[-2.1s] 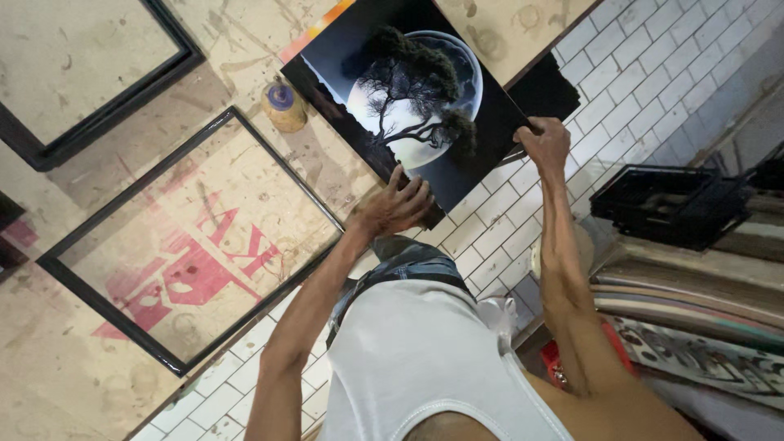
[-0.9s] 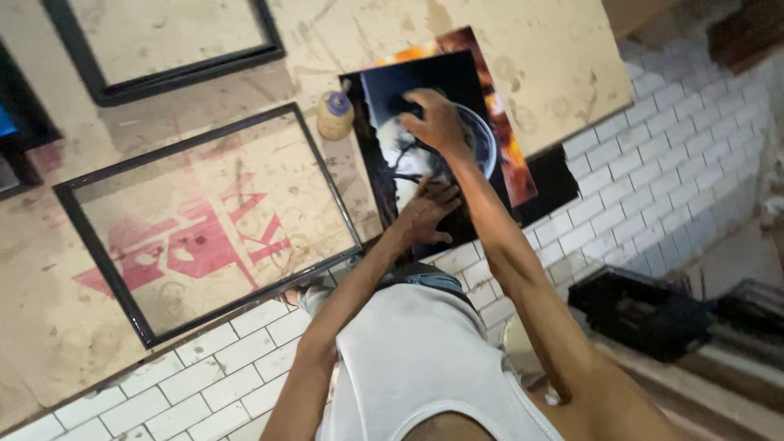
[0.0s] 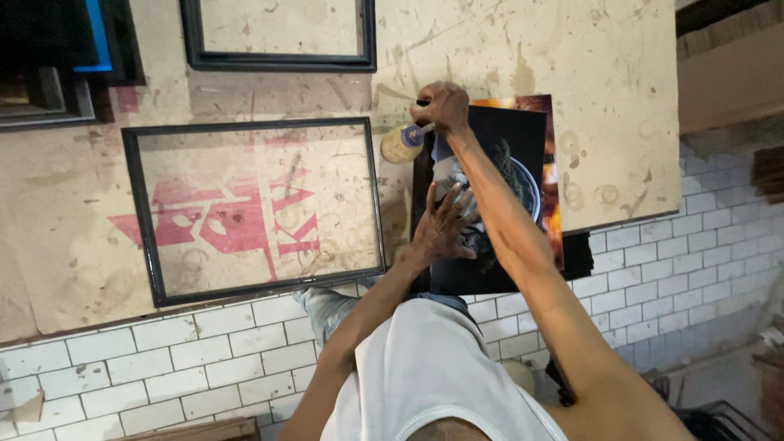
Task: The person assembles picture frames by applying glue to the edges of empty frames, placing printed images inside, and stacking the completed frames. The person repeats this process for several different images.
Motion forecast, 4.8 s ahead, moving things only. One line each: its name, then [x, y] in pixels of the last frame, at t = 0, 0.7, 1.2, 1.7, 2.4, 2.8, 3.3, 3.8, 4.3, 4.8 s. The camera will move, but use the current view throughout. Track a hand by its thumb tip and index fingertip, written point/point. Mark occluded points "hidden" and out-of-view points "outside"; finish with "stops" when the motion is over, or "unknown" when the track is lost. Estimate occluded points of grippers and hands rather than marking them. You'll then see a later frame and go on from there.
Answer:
moon and tree print: [488, 198] [485, 200] [514, 214] [445, 224] [234, 232] [247, 213] [246, 214] [260, 208] [257, 202] [152, 157]
black picture frame: [257, 208] [257, 208] [257, 208] [257, 208] [257, 208] [257, 208] [254, 208] [266, 206] [263, 200] [171, 150]
left hand: [476, 258]/[484, 204] [476, 259]/[487, 208] [458, 231]/[456, 225] [286, 281]/[299, 270] [141, 267]/[134, 244] [168, 236]/[150, 213] [164, 242]/[154, 218] [188, 276]/[163, 260] [185, 280]/[177, 255] [25, 380]/outside
right hand: [403, 100]/[415, 95] [411, 85]/[419, 88] [470, 114]/[481, 103] [622, 167]/[667, 110] [366, 236]/[380, 208] [364, 224]/[379, 192] [361, 223]/[380, 196] [384, 261]/[390, 244] [398, 244]/[395, 235] [401, 191]/[398, 183]

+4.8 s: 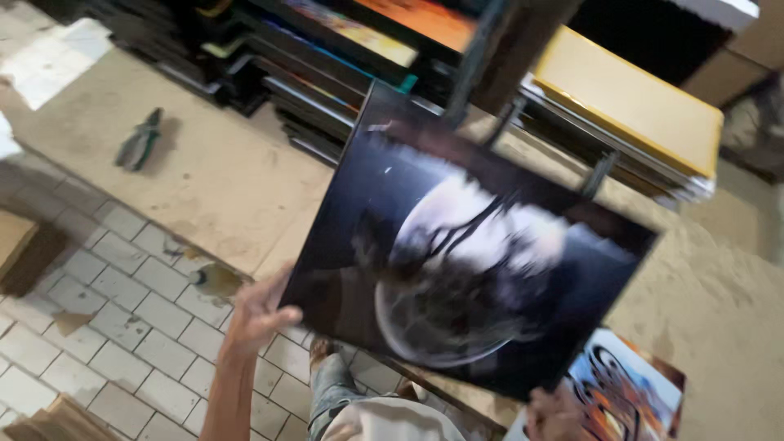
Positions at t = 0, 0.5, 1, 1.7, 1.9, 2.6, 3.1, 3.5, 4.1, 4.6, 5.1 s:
moon and tree print: [463, 251] outside outside outside outside outside outside hidden hidden hidden hidden
black picture frame: [463, 252] outside outside outside outside outside outside hidden hidden hidden hidden
black picture frame: [551, 165] [551, 165] [551, 165] [551, 165] [551, 165] [551, 165] [551, 165] [551, 165] [543, 197] [509, 258] [435, 328]
glue squeeze bottle: [561, 335] [561, 335] [561, 335] [561, 335] [561, 335] [561, 335] [561, 335] [561, 335] [564, 355] outside [622, 421]
left hand: [299, 315]/[298, 260] [282, 86]/[273, 32] [393, 81]/[397, 76] outside outside outside outside [389, 242]/[393, 235] [519, 251]/[520, 243] [429, 284]/[436, 279] [371, 278]/[381, 259]
right hand: [543, 375]/[542, 367] [649, 44]/[653, 55] outside [457, 81]/[462, 75] [460, 68]/[461, 65] [491, 86]/[519, 70] [481, 118]/[493, 106] [545, 341]/[515, 314] [589, 361]/[567, 335] outside/[606, 440] [616, 427]/[617, 414]

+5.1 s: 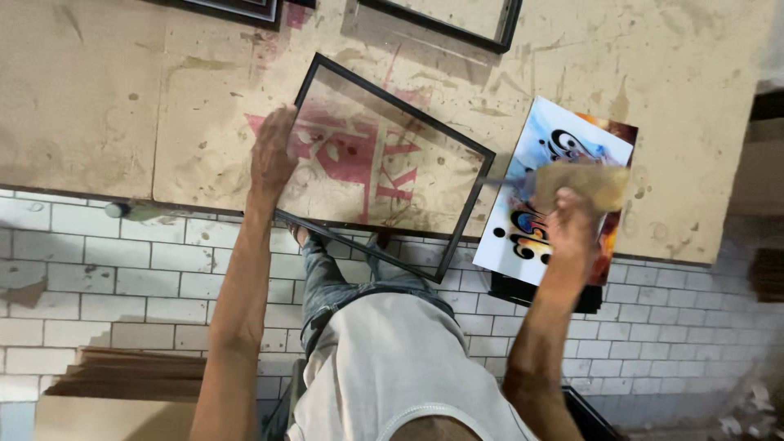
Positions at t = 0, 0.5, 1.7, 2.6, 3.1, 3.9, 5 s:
black picture frame: [382, 165] [388, 148] [376, 142] stops
glue squeeze bottle: [578, 187] [524, 144] [344, 173] [353, 104] [340, 46] [524, 102] [458, 247]
left hand: [290, 134]/[292, 107] [308, 129]/[297, 100] [311, 216]/[281, 164] [312, 219]/[285, 166] [312, 221]/[285, 165] [299, 221]/[275, 164] [300, 232]/[273, 172]
right hand: [573, 194]/[573, 182] [525, 137]/[529, 123] [351, 183]/[353, 174] [353, 110]/[358, 100] [337, 55]/[356, 28] [501, 101]/[529, 85] [451, 253]/[455, 230]

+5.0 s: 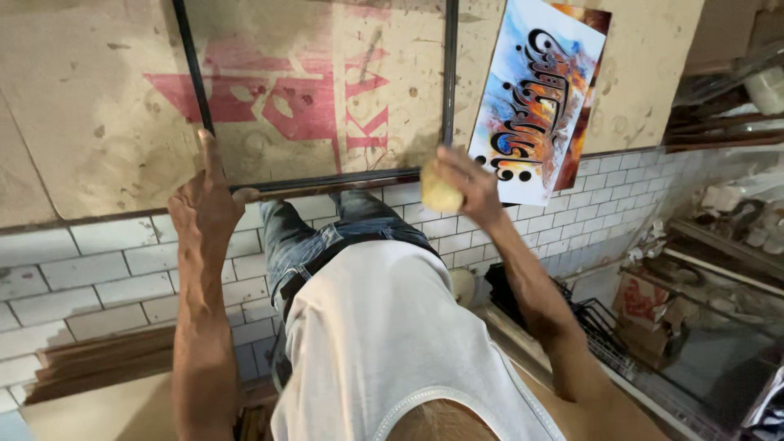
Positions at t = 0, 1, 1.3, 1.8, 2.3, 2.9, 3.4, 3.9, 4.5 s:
glue squeeze bottle: [442, 185] [427, 127] [252, 116] [400, 135] [498, 34] outside stops
colorful calligraphy print: [535, 103] [535, 103] [535, 103] [535, 103] [535, 103] [535, 103] [496, 108] [560, 123] [370, 101]
left hand: [258, 198]/[201, 134] [261, 191]/[204, 128] [251, 192]/[207, 125] [226, 171]/[193, 116] [214, 184]/[177, 122] [300, 179]/[294, 144] [424, 204]/[445, 184] [484, 188]/[499, 161] [237, 137]/[227, 101]
right hand: [432, 189]/[435, 165] [417, 150]/[419, 120] [252, 150]/[245, 115] [384, 154]/[383, 126] [500, 22]/[490, 11] [498, 30]/[477, 23] [517, 194]/[514, 192] [591, 219]/[596, 205] [479, 112]/[476, 88]

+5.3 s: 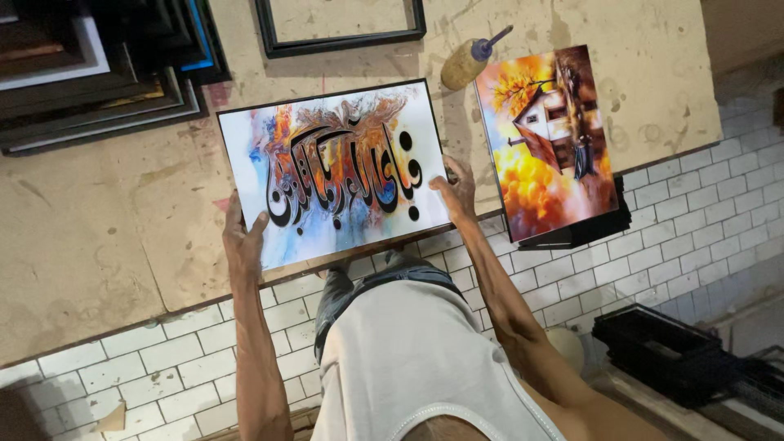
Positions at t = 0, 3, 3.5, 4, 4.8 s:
black picture frame: [341, 15] [341, 15] outside outside [407, 149]
glue squeeze bottle: [466, 64] [466, 64] [509, 34] [556, 141] [601, 122]
left hand: [266, 216]/[241, 190] outside [351, 31]/[347, 23] [365, 62]/[362, 51] [362, 231]/[356, 218]
right hand: [433, 179]/[441, 158] [457, 53]/[431, 49] [504, 122]/[489, 93] [580, 138]/[558, 120] [589, 134]/[606, 104]

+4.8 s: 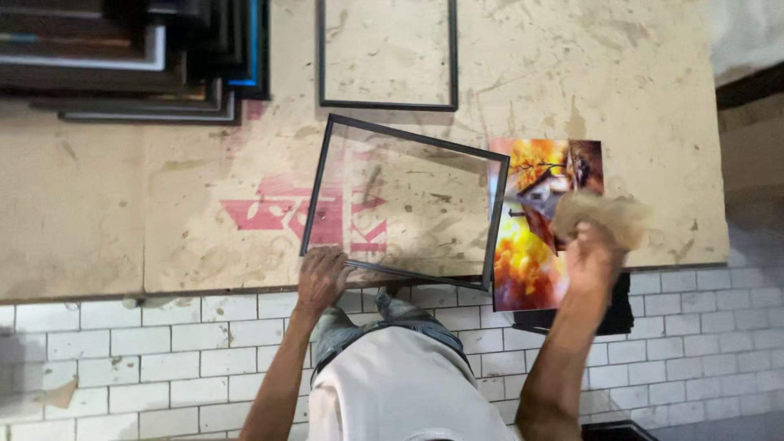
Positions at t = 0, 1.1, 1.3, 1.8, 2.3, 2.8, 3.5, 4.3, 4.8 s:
black picture frame: [408, 202] [370, 189] stops
glue squeeze bottle: [600, 220] [387, 197] [363, 206] [354, 215] [356, 212] [350, 147] [333, 109] [491, 140] [465, 147]
left hand: [348, 270]/[345, 255] [317, 258]/[284, 226] [324, 261]/[288, 228] [325, 256]/[290, 227] [322, 258]/[289, 228] [323, 261]/[287, 229] [319, 257]/[282, 226] [318, 265]/[287, 227] [312, 268]/[288, 230]
right hand: [587, 229]/[608, 204] [381, 213]/[386, 192] [357, 217]/[361, 205] [351, 224]/[353, 223] [347, 217]/[350, 215] [342, 151]/[344, 147] [314, 107]/[330, 95] [472, 132]/[492, 121] [459, 140]/[470, 121]

